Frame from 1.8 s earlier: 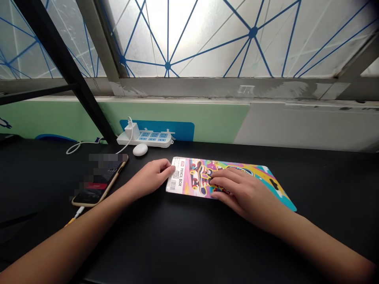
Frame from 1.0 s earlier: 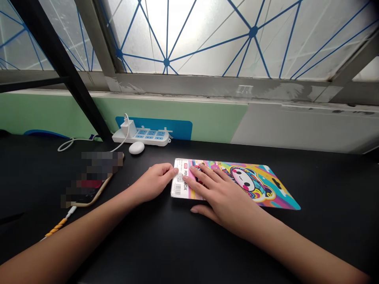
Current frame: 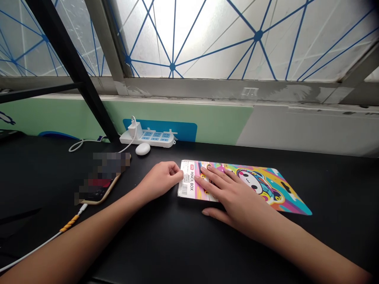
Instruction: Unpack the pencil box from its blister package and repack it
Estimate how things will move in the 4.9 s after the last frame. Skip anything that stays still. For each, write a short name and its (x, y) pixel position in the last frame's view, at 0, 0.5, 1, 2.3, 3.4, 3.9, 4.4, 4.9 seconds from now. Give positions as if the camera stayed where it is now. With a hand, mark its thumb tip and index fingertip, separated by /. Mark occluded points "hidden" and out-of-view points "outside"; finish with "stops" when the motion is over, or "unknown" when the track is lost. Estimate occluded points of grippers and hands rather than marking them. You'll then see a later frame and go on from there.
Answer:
colorful printed backing card: (239, 186) (238, 186) (238, 186) (228, 179) (245, 181) (241, 177) stops
green cartoon pencil box: hidden hidden hidden hidden (178, 169) (184, 171) (180, 168) (188, 170)
left hand: (184, 173)/(178, 179) (182, 175)/(179, 179) (183, 175)/(179, 180) (175, 162)/(168, 172) (167, 158)/(163, 157) (184, 171)/(191, 170) (182, 172)/(190, 169) (185, 172)/(189, 163)
right hand: (206, 206)/(195, 179) (202, 204)/(195, 179) (203, 204)/(195, 179) (194, 195)/(186, 172) (229, 196)/(219, 174) (219, 192)/(211, 171) (200, 193)/(187, 177) (198, 193)/(187, 177)

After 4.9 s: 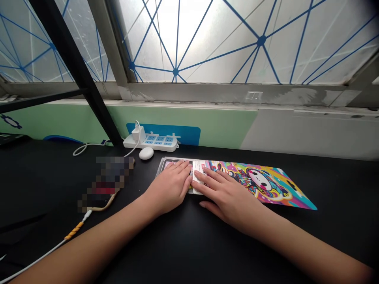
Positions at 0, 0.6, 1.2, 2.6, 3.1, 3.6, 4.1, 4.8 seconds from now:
colorful printed backing card: (248, 183) (272, 186) (290, 180) (216, 213) (214, 207) (210, 203) (209, 200) (209, 200)
clear plastic blister tray: (186, 175) (205, 178) (195, 171) (207, 170) stops
green cartoon pencil box: (192, 175) (201, 177) (192, 170) (203, 169) stops
left hand: (190, 177)/(193, 168) (191, 178)/(193, 167) (180, 168)/(180, 161) (186, 182)/(191, 164) (188, 182)/(192, 166) (192, 177)/(193, 163) (191, 176)/(191, 162) (190, 174)/(188, 157)
right hand: (203, 199)/(191, 183) (236, 196)/(220, 186) (259, 183)/(239, 176) (175, 238)/(181, 233) (175, 261)/(171, 211) (173, 249)/(166, 203) (216, 168)/(218, 166) (219, 175)/(222, 162)

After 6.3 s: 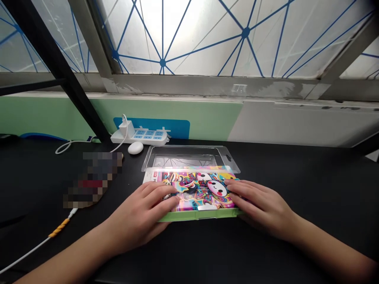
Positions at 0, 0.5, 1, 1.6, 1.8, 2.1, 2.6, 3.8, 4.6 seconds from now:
green cartoon pencil box: (197, 198) (198, 193) (205, 202) (207, 202) (207, 202) (206, 200) (201, 193) (200, 190) (197, 192)
left hand: (165, 215)/(179, 203) (156, 212)/(159, 177) (155, 213)/(158, 174) (155, 217)/(154, 169) (155, 215)/(155, 170) (156, 215)/(161, 182) (154, 201)/(162, 183) (156, 205)/(152, 167) (158, 210)/(157, 166)
right hand: (239, 208)/(227, 203) (227, 207)/(218, 185) (241, 193)/(231, 183) (243, 176)/(252, 191) (246, 189)/(238, 188) (266, 232)/(233, 182) (245, 202)/(230, 191) (235, 190)/(238, 189) (218, 204)/(230, 197)

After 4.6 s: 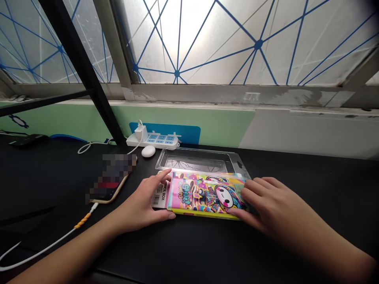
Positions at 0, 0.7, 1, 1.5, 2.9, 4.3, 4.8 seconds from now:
colorful printed backing card: (203, 186) (203, 186) (203, 186) (203, 186) (203, 186) (206, 189) (214, 201)
green cartoon pencil box: (208, 197) (211, 198) (211, 196) (216, 203) (207, 146) (200, 160) (196, 159)
left hand: (170, 212)/(169, 170) (171, 212)/(167, 167) (173, 212)/(170, 170) (171, 206)/(174, 177) (184, 158)/(171, 128) (173, 167)/(179, 155) (173, 167)/(177, 155)
right hand: (230, 211)/(243, 206) (200, 187)/(208, 187) (200, 183)/(209, 182) outside/(210, 261) (238, 168)/(243, 146) (214, 231)/(198, 191) (211, 201)/(208, 186)

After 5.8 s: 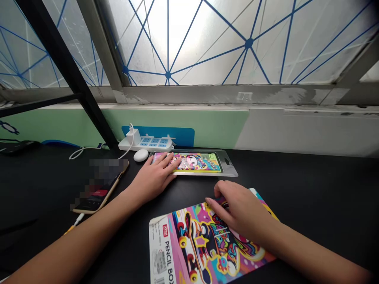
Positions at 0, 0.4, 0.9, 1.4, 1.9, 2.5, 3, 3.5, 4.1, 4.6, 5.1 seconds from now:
colorful printed backing card: (216, 239) (250, 191) (261, 193) (277, 194) (283, 193) (263, 196) (268, 199) (262, 197) (212, 189) (207, 181) (202, 182)
clear plastic blister tray: (193, 163) (190, 171) (195, 181) (196, 183) (196, 183) (199, 184) (204, 187) (201, 189) (159, 184) (152, 185) hidden
green cartoon pencil box: (188, 162) (186, 171) (189, 180) (192, 181) (192, 181) (193, 182) (197, 184) (193, 186) hidden hidden hidden
left hand: (173, 174)/(180, 160) (170, 181)/(182, 170) (183, 199)/(186, 170) (181, 200)/(186, 172) (180, 196)/(187, 172) (188, 198)/(192, 174) (166, 166)/(174, 153) (148, 159)/(168, 149) (145, 158)/(163, 149) (137, 150)/(155, 147) (140, 147)/(155, 145)
right hand: (209, 197)/(219, 202) (239, 168)/(253, 178) (233, 173)/(237, 177) (247, 175)/(257, 180) (252, 173)/(262, 178) (234, 172)/(244, 179) (237, 177)/(250, 183) (233, 175)/(234, 159) (176, 172)/(181, 151) (200, 165)/(203, 153) (226, 165)/(224, 158)

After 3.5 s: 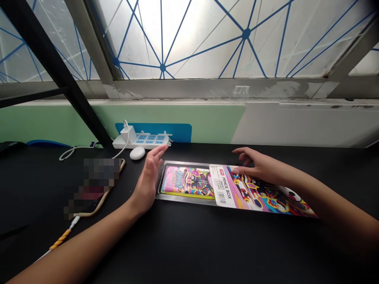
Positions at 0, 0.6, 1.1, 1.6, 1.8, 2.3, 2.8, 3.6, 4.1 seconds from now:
colorful printed backing card: (259, 189) (212, 183) (207, 175) (201, 177) (202, 177) (205, 179) (207, 187) (205, 188) (197, 181)
clear plastic blister tray: (201, 184) (157, 181) (151, 183) hidden hidden hidden hidden hidden (196, 172)
green cartoon pencil box: (192, 181) hidden hidden hidden hidden hidden hidden hidden (195, 172)
left hand: (146, 156)/(165, 145) (143, 155)/(161, 145) (133, 147)/(152, 143) (136, 144)/(152, 141) (153, 158)/(151, 146) (157, 159)/(158, 148) (140, 145)/(157, 143) (161, 159)/(157, 151) (134, 155)/(162, 157)
right hand: (231, 169)/(231, 153) (174, 168)/(179, 146) (198, 161)/(201, 148) (224, 159)/(222, 152) (225, 159)/(224, 154) (234, 162)/(231, 157) (228, 155)/(233, 162) (224, 169)/(230, 174) (227, 181)/(245, 181)

